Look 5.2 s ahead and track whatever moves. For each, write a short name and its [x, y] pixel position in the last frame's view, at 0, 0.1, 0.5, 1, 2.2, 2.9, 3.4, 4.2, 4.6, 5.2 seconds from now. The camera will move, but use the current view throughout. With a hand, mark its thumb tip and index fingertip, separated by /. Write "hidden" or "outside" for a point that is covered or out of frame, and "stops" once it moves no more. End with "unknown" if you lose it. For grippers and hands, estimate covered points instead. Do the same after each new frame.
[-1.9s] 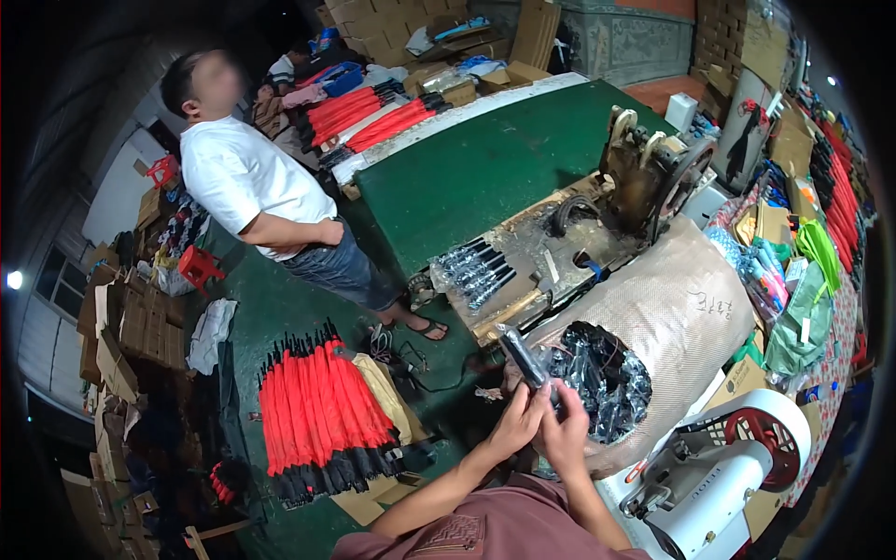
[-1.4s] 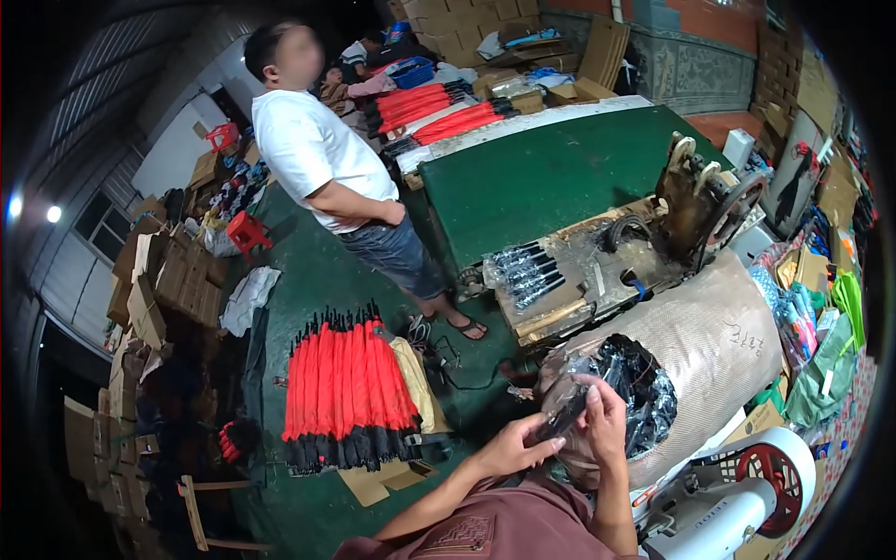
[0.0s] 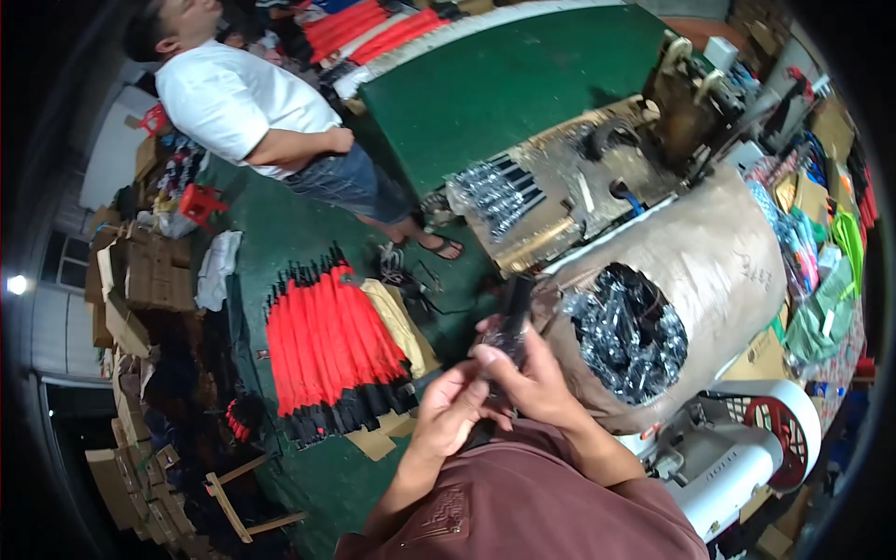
black umbrella handle in clear plastic sleeve: [508, 321] [506, 317] [482, 322] [533, 259] [526, 245] [529, 222] stops
black umbrella handle in clear plastic sleeve: hidden hidden hidden hidden hidden hidden [630, 321] [562, 361] [536, 312] [489, 303]
left hand: [482, 384]/[504, 368] [473, 377]/[493, 362] [448, 371]/[461, 356] [439, 350]/[414, 323] [453, 339]/[458, 324] [492, 353]/[499, 340] [506, 370]/[511, 358] [519, 372]/[546, 376] [500, 374]/[518, 362] [480, 369]/[468, 336]
right hand: [490, 350]/[490, 321] [483, 356]/[483, 328] [464, 371]/[476, 348] [511, 267]/[525, 268] [526, 242]/[545, 237] [623, 345]/[636, 337] [626, 360]/[644, 355] [561, 328]/[579, 289] [508, 347]/[510, 315] [483, 326]/[481, 302]

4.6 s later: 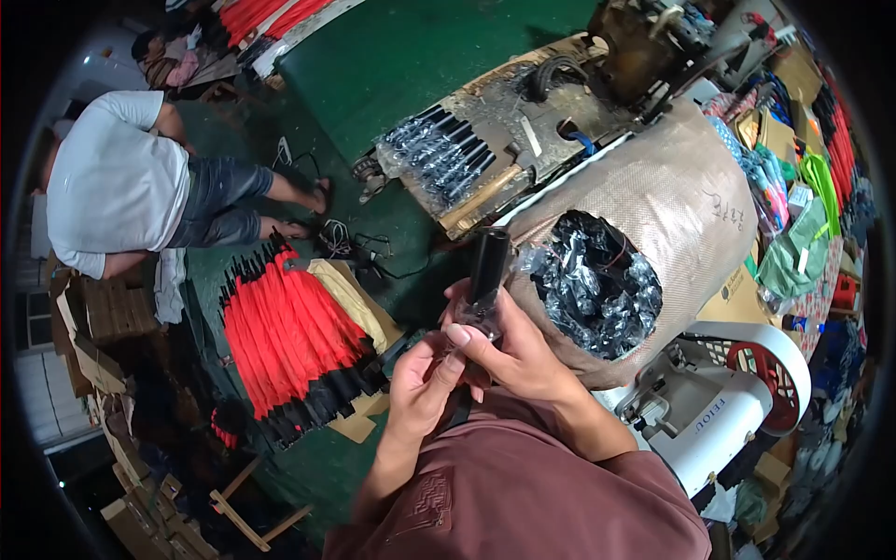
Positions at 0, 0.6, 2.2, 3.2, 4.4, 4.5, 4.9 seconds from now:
black umbrella handle in clear plastic sleeve: [483, 286] [436, 284] [463, 157] [470, 175] stops
black umbrella handle in clear plastic sleeve: hidden hidden hidden hidden [462, 291] [460, 294] [454, 257]
left hand: [455, 358]/[473, 339] [432, 355]/[412, 319] [377, 307]/[378, 292] [430, 309]/[436, 295] [454, 330]/[449, 311] [455, 331]/[451, 313] [435, 327]/[451, 312]
right hand: [458, 329]/[454, 289] [426, 308]/[420, 278] [449, 151]/[474, 163] [571, 270]/[591, 283] [495, 261]/[499, 226] [475, 264]/[485, 220] [428, 272]/[431, 248]

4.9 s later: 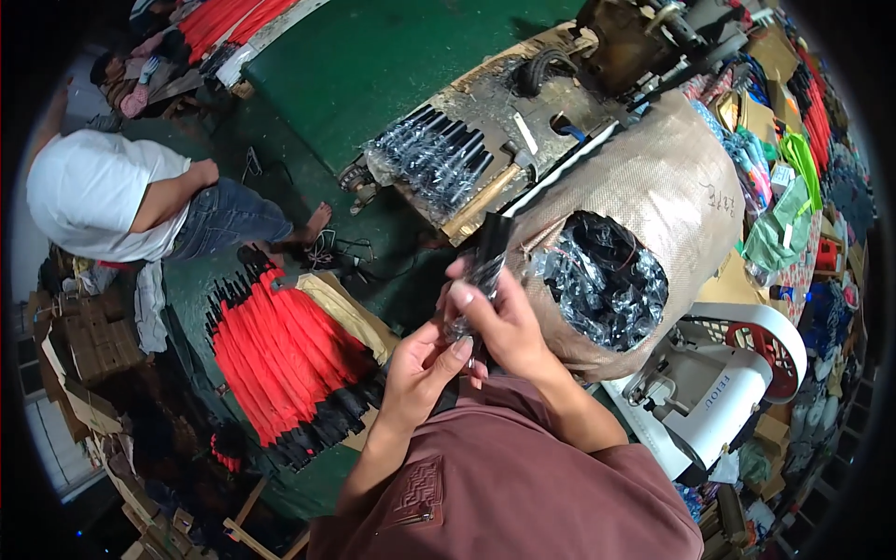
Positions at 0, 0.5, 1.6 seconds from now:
black umbrella handle in clear plastic sleeve: [479, 274] [434, 261] [481, 178]
left hand: [469, 351]/[480, 330] [413, 328]/[426, 304] [404, 319]/[397, 302]
right hand: [455, 294]/[451, 266] [425, 317]/[424, 300] [455, 172]/[473, 199]

